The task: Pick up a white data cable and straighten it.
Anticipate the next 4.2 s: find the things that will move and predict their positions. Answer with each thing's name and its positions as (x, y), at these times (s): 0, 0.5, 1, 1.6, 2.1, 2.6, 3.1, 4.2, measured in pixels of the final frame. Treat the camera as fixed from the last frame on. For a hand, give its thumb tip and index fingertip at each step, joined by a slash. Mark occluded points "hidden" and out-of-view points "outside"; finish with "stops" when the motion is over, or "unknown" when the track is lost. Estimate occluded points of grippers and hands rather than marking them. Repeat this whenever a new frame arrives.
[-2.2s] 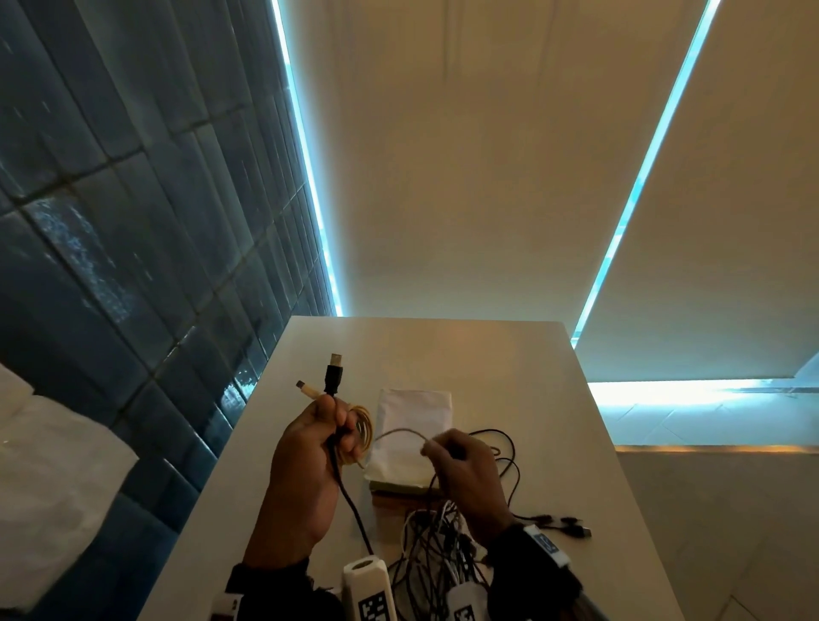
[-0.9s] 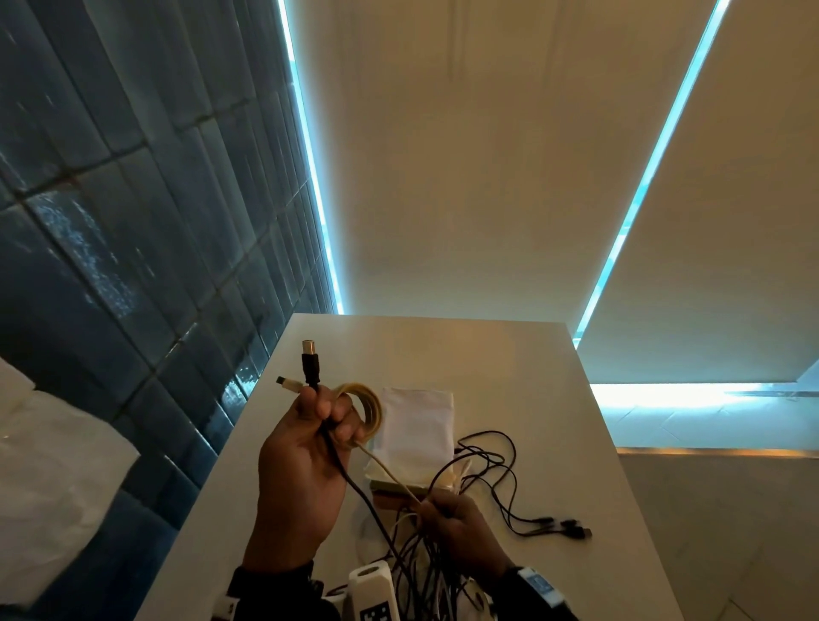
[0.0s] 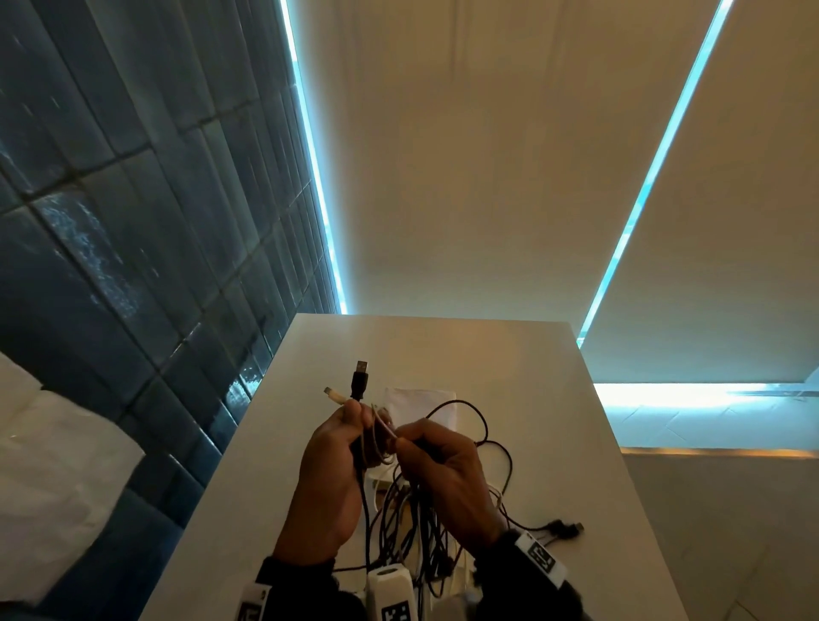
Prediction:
black USB cable: (363, 495) (372, 482) (369, 487) (367, 495) (358, 506) (358, 509) (366, 481) (366, 517)
tangle of black and white cables: (416, 525) (423, 537) (424, 540) (426, 551) (430, 533) (414, 518) (424, 542) (407, 533)
left hand: (354, 399)/(374, 423) (355, 396)/(368, 420) (353, 403)/(365, 429) (347, 406)/(361, 433) (354, 405)/(371, 441) (361, 401)/(384, 429) (332, 384)/(344, 408) (365, 417)/(381, 447)
right hand: (402, 440)/(390, 447) (396, 465)/(389, 483) (400, 476)/(402, 503) (408, 487)/(407, 514) (416, 452)/(418, 467) (402, 437)/(396, 438) (397, 461)/(397, 471) (397, 432)/(395, 444)

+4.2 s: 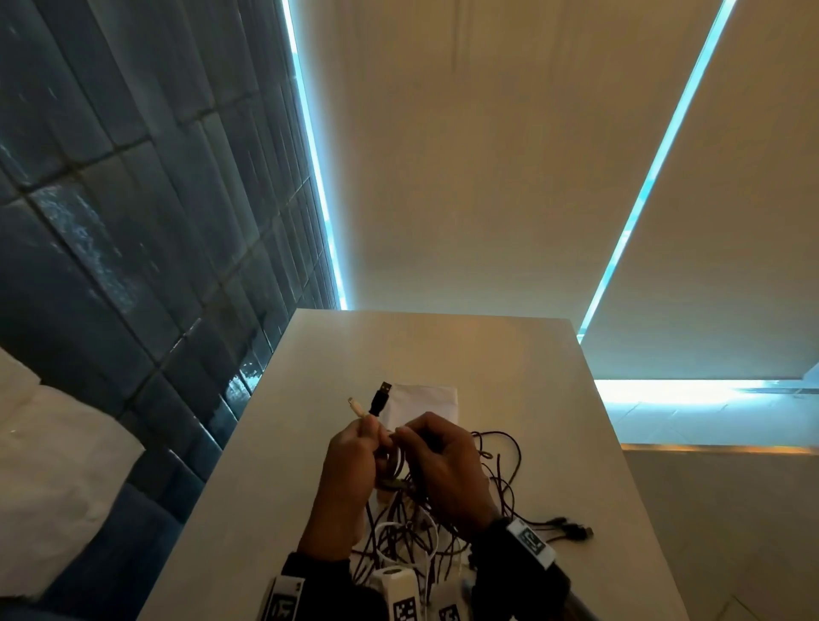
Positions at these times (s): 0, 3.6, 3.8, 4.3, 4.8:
white data cable: (389, 437) (426, 407) (430, 411) (445, 421) (393, 448)
black USB cable: (370, 515) (403, 462) (409, 468) (373, 487) (370, 483)
tangle of black and white cables: (412, 531) (459, 541) stops
left hand: (368, 414)/(385, 445) (384, 376)/(388, 395) (389, 377)/(400, 399) (348, 387)/(369, 409) (327, 384)/(337, 404)
right hand: (401, 429)/(399, 442) (592, 499)/(582, 494) (459, 459)/(442, 443) (552, 415)/(545, 433) (740, 528)/(744, 543)

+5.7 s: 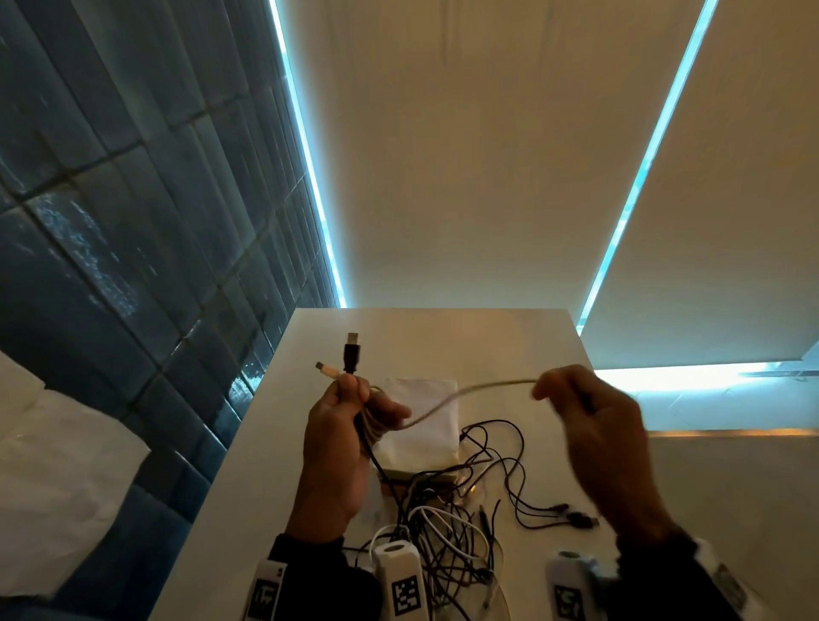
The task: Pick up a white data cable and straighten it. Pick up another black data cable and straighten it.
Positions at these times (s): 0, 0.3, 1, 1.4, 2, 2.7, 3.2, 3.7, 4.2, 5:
white data cable: (448, 398) (518, 400) (480, 401) (499, 424) (450, 464) (429, 471) (433, 484) (431, 490) (442, 483) (419, 472)
black USB cable: (379, 470) (368, 468) (486, 422) (486, 417) (432, 450) (402, 457) (411, 467) (426, 371) (422, 362) (395, 463)
black USB cable: (485, 522) (485, 522) (485, 522) (485, 522) (485, 522) (499, 508) (482, 441) (470, 401) (439, 413) (418, 439)
tangle of black and white cables: (445, 531) (445, 531) (445, 531) (445, 531) (445, 531) (445, 531) (449, 504) (445, 505) (449, 514) (451, 539)
left hand: (349, 377)/(376, 396) (336, 371)/(358, 393) (455, 315)/(469, 345) (371, 289)/(385, 311) (383, 322)/(401, 354) (366, 343)/(383, 373) (399, 370)/(421, 392) (423, 382)/(442, 400) (427, 373)/(446, 382) (367, 364)/(392, 376)
right hand: (539, 383)/(527, 400) (746, 395)/(710, 404) (481, 441)/(463, 406) unknown

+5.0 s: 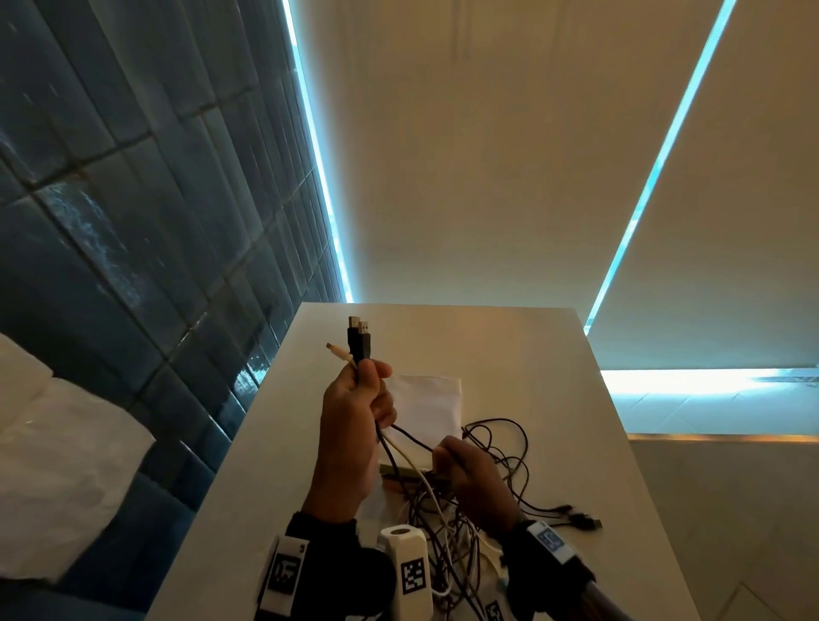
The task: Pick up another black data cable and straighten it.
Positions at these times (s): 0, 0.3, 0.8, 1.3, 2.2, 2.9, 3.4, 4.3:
white data cable: (416, 471) (407, 472) (397, 477) (398, 456) (387, 471) (386, 458) (393, 474) (396, 465)
black USB cable: (392, 461) (380, 467) (378, 480) (388, 465) (368, 474) (386, 469) (374, 474) (374, 474)
black USB cable: (413, 439) (402, 448) (391, 380) (379, 412) (385, 421) (382, 397) (373, 404) (365, 402)
tangle of black and white cables: (450, 538) (450, 538) (440, 509) (445, 530) (442, 531) (444, 530) (444, 537) (435, 519)
left hand: (366, 361)/(391, 374) (346, 362)/(369, 381) (356, 365)/(380, 390) (350, 358)/(364, 384) (337, 360)/(352, 387) (342, 358)/(356, 382) (339, 363)/(352, 388) (345, 366)/(366, 386)
right hand: (435, 451)/(440, 472) (437, 459)/(440, 480) (427, 383)/(422, 403) (413, 437)/(415, 458) (445, 420)/(440, 438) (400, 430)/(397, 450) (412, 452)/(411, 471) (394, 391)/(390, 408)

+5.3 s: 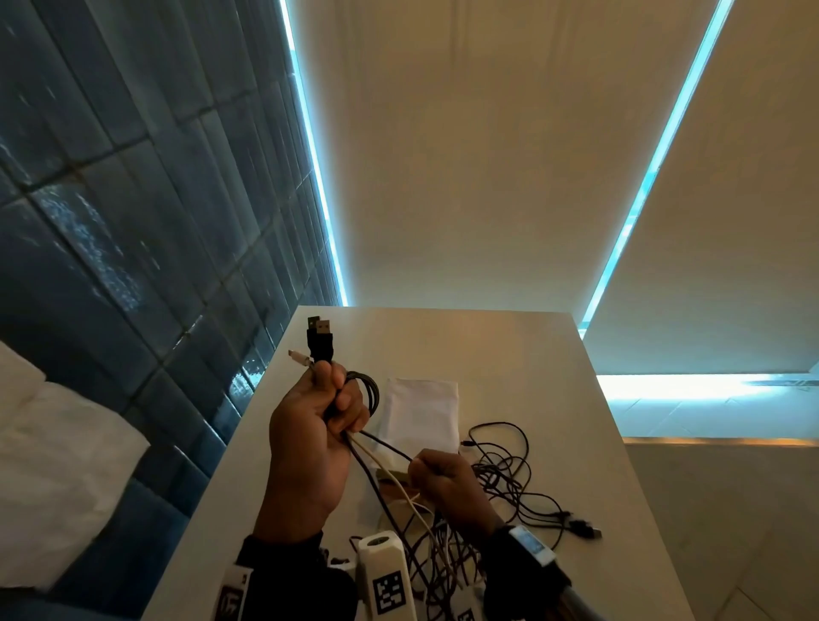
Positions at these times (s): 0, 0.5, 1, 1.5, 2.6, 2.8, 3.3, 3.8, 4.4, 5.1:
white data cable: (390, 476) (379, 472) (382, 467) (370, 453) (373, 481) (336, 376) (368, 460) (380, 464) (390, 484) (374, 463)
black USB cable: (371, 479) (364, 479) (377, 459) (381, 478) (358, 485) (368, 491) (375, 479) (373, 473) (363, 485) (376, 483)
black USB cable: (370, 393) (380, 394) (375, 405) (377, 395) (377, 430) (381, 408) (376, 403) (384, 406) (364, 398) (384, 421)
tangle of black and white cables: (448, 538) (426, 507) (420, 505) (437, 528) (430, 505) (418, 483) (410, 510) (424, 528) (428, 533) (415, 518)
left hand: (328, 365)/(340, 385) (344, 370)/(359, 392) (350, 367)/(366, 384) (332, 366)/(345, 386) (338, 377)/(358, 403) (358, 381)/(381, 403) (332, 377)/(346, 397) (339, 380)/(351, 404) (318, 369)/(332, 396) (364, 389)/(384, 410)
right hand: (414, 464)/(414, 485) (417, 398)/(412, 416) (388, 431)/(386, 452) (406, 453)/(410, 478) (421, 430)/(422, 443) (411, 399)/(406, 412) (383, 445)/(389, 470) (393, 459)/(404, 491) (419, 466)/(422, 499) (392, 438)/(394, 461)

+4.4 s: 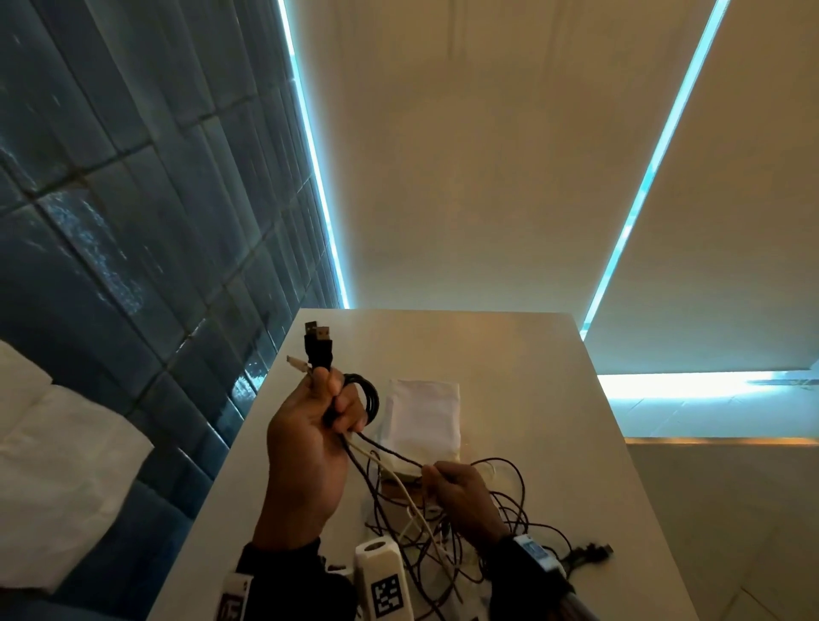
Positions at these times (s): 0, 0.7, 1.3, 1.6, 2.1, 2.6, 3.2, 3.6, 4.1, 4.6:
white data cable: (395, 480) (379, 461) (398, 477) (396, 477) (384, 480) (364, 439) (396, 470) (395, 478) (390, 478) (378, 458)
black USB cable: (369, 397) (389, 419) (382, 398) (378, 397) (366, 404) (369, 410) (380, 396) (374, 394) (361, 404) (375, 410)
tangle of black and white cables: (433, 531) (420, 514) (429, 536) (429, 540) (436, 527) (417, 524) (426, 539) (424, 548) (426, 542) (418, 512)
left hand: (324, 369)/(338, 395) (368, 388)/(388, 408) (333, 372)/(348, 393) (329, 371)/(342, 393) (330, 372)/(345, 395) (340, 376)/(359, 394) (334, 373)/(348, 398) (323, 372)/(339, 399) (322, 374)/(336, 398) (353, 376)/(375, 391)
right hand: (423, 465)/(426, 497) (396, 437)/(398, 459) (409, 456)/(410, 475) (408, 461)/(409, 481) (437, 439)/(432, 455) (387, 436)/(382, 452) (392, 460)/(391, 476) (398, 465)/(395, 479) (419, 458)/(415, 471) (386, 424)/(383, 440)

